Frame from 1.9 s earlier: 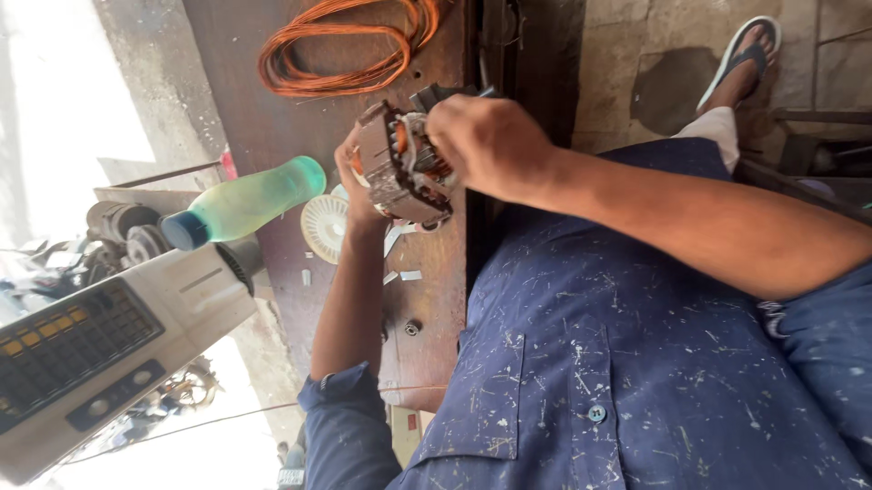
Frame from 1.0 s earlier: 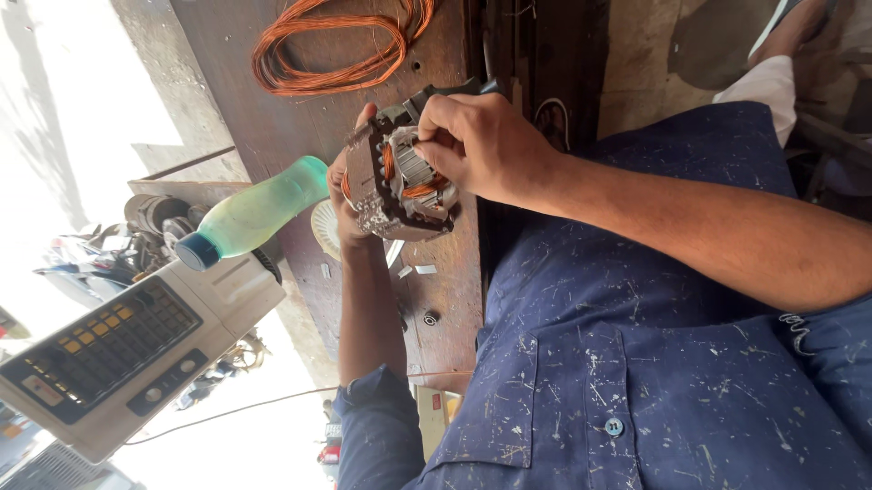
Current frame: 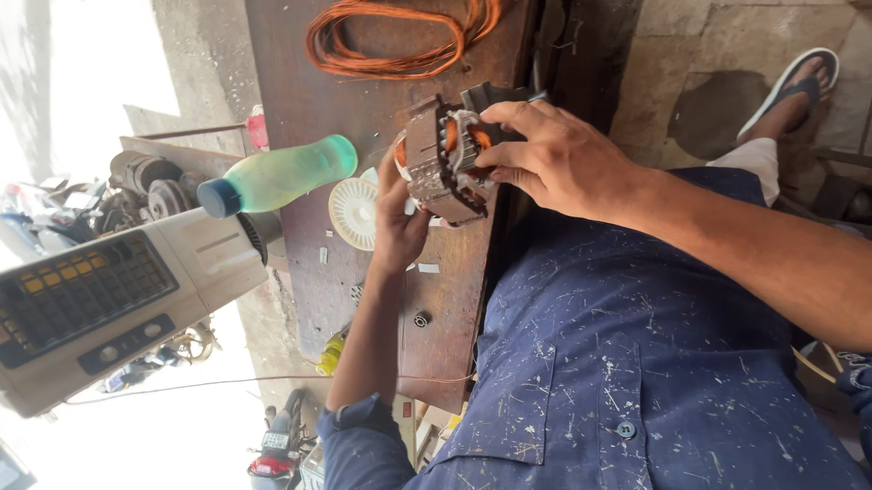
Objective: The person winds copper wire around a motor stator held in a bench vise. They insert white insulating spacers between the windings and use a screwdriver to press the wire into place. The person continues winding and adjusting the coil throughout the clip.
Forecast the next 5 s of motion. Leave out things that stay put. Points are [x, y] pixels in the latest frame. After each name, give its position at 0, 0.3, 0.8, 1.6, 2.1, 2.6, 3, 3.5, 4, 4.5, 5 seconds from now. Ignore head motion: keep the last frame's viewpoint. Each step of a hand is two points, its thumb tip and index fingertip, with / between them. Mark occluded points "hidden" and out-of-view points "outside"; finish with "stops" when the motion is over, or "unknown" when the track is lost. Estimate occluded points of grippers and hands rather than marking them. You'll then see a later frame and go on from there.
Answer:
motor stator with copper windings: [444, 159] [441, 161] [427, 175] [430, 181] [437, 177] [438, 176] [436, 179] [433, 180] [434, 178] [420, 194] [418, 193]
left hand: [438, 194]/[435, 161] [424, 187]/[435, 164] [433, 207]/[435, 172] [442, 217]/[436, 184] [453, 204]/[444, 155] [433, 196]/[430, 148] [443, 220]/[441, 189] [416, 216]/[405, 198] [437, 218]/[408, 195] [426, 232]/[419, 213] [430, 234]/[411, 207]
right hand: [495, 182]/[482, 163] [493, 186]/[481, 167] [491, 203]/[468, 180] [487, 208]/[470, 190] [478, 199]/[473, 180] [462, 169]/[468, 167] [460, 163]/[466, 155] [499, 185]/[491, 172] [481, 201]/[472, 183] [471, 200]/[478, 191] [472, 203]/[478, 192]

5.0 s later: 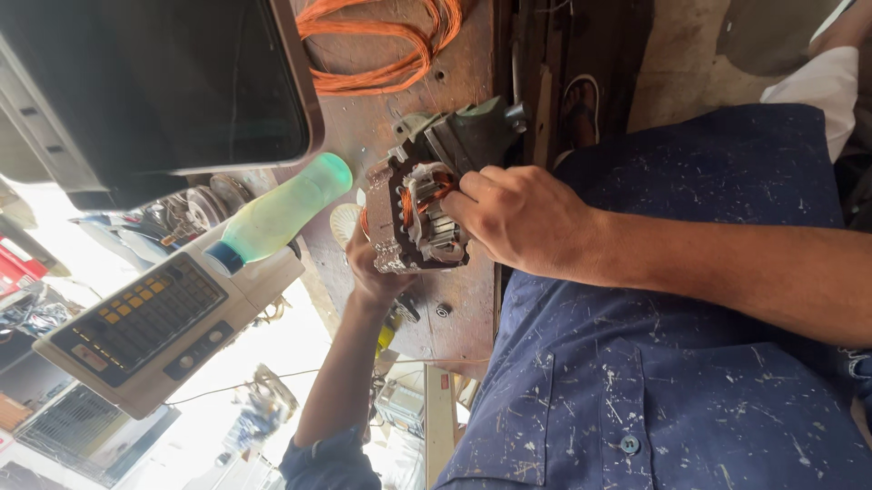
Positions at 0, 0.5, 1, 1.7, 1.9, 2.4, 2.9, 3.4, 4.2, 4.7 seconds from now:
motor stator with copper windings: [413, 208] [431, 210] [437, 206] [448, 200] [447, 190] [430, 178] [423, 180] [423, 185] stops
left hand: [434, 241]/[412, 216] [497, 247]/[447, 208] [498, 250]/[447, 221] [501, 245]/[434, 199] [502, 243]/[416, 199] [433, 197]/[431, 155] [435, 199]/[427, 157] [447, 213]/[439, 172] [446, 217]/[415, 127] [440, 218]/[432, 183]
right hand: [464, 217]/[468, 208] [487, 213]/[485, 199] [472, 229]/[467, 215] [489, 221]/[484, 210] [502, 214]/[472, 201] [463, 197]/[466, 173] [465, 209]/[468, 185] [463, 215]/[467, 191] [454, 208]/[457, 192] [468, 209]/[465, 196]

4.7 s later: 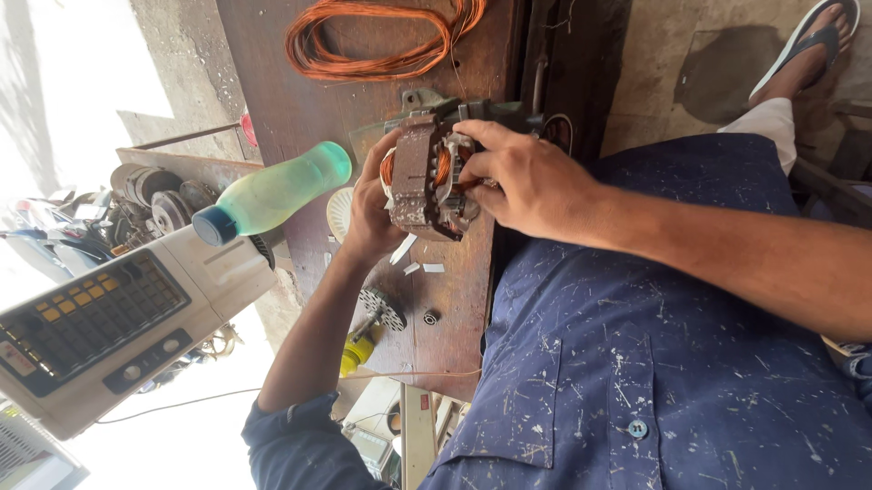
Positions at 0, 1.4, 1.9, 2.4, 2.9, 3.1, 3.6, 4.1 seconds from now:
left hand: [441, 209]/[436, 173] [426, 199]/[424, 162] [426, 202]/[419, 165] [423, 200]/[421, 166] [426, 201]/[425, 167] [430, 205]/[427, 171] [429, 203]/[423, 158] [432, 204]/[425, 150]
right hand: [474, 195]/[471, 183] [465, 192]/[468, 172] [453, 194]/[454, 176] [463, 193]/[463, 182] [459, 196]/[462, 179] [462, 194]/[462, 183] [451, 197]/[459, 180] [456, 198]/[459, 184]

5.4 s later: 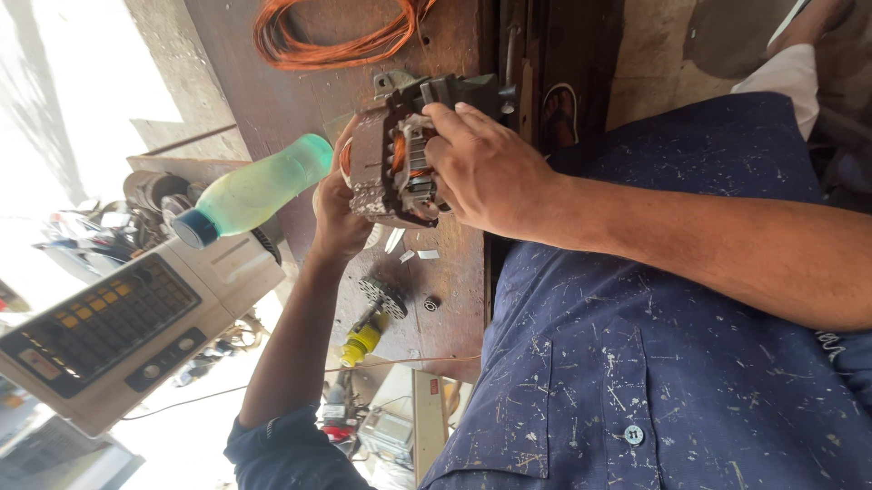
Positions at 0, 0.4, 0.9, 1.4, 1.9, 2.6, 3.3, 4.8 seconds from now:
motor stator with copper windings: [390, 162] [409, 162] [398, 163] [417, 155] [465, 100] [456, 112] [401, 150] [404, 163]
green-handled screwdriver: hidden hidden hidden hidden outside outside [524, 149] [484, 157]
left hand: [401, 192]/[399, 159] [427, 194]/[416, 151] [417, 193]/[411, 156] [429, 194]/[418, 158] [441, 131]/[437, 114] [440, 136]/[434, 118] [406, 180]/[397, 157] [411, 190]/[398, 173]
right hand: [438, 179]/[445, 155] [468, 181]/[472, 159] [440, 184]/[450, 167] [466, 177]/[460, 160] outside outside [553, 159]/[538, 134] [523, 171]/[501, 150]

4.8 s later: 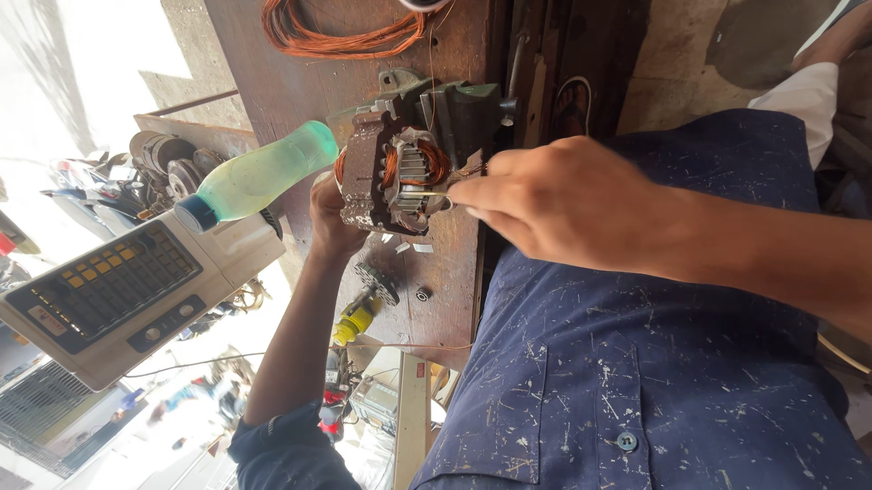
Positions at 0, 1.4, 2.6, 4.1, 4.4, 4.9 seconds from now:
green-handled screwdriver: [444, 195] [468, 184] [473, 181] [441, 186] [469, 187] [451, 185]
left hand: [391, 201]/[380, 183] [440, 251]/[417, 190] [423, 226]/[403, 195] [404, 227]/[379, 181] [411, 221]/[392, 189] [415, 220]/[387, 182]
right hand: [473, 215]/[457, 192] [490, 202]/[473, 183] [504, 209]/[487, 184] [463, 205]/[457, 187] [501, 207]/[489, 187] [464, 201]/[450, 185]

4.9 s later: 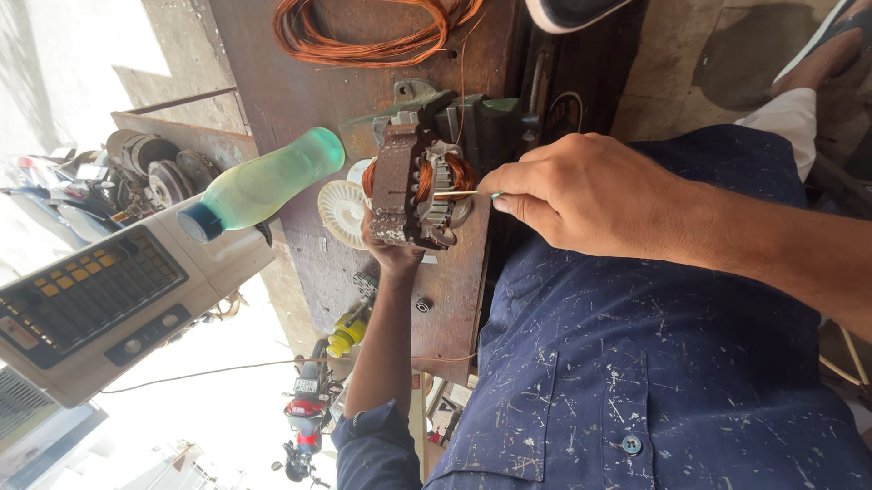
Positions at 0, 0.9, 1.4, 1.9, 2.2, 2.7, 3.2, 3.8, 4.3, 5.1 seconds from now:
green-handled screwdriver: [484, 193] [474, 198] [500, 200] [487, 201] [476, 197] [480, 194] [492, 197] [492, 201] [502, 205] [501, 192]
left hand: [433, 228]/[402, 188] [431, 232]/[415, 205] [432, 228]/[423, 222] [425, 227]/[391, 178] [429, 227]/[395, 180] [430, 225]/[391, 180] [411, 217]/[385, 175] [426, 232]/[409, 210] [427, 233]/[417, 229] [427, 229]/[417, 219]
right hand: [499, 210]/[483, 194] [505, 221]/[489, 198] [534, 223]/[520, 201] [510, 219]/[493, 200] [507, 216]/[490, 194] [497, 209]/[481, 195] [517, 215]/[499, 196] [519, 223]/[503, 201] [536, 234]/[520, 205] [527, 209]/[511, 191]

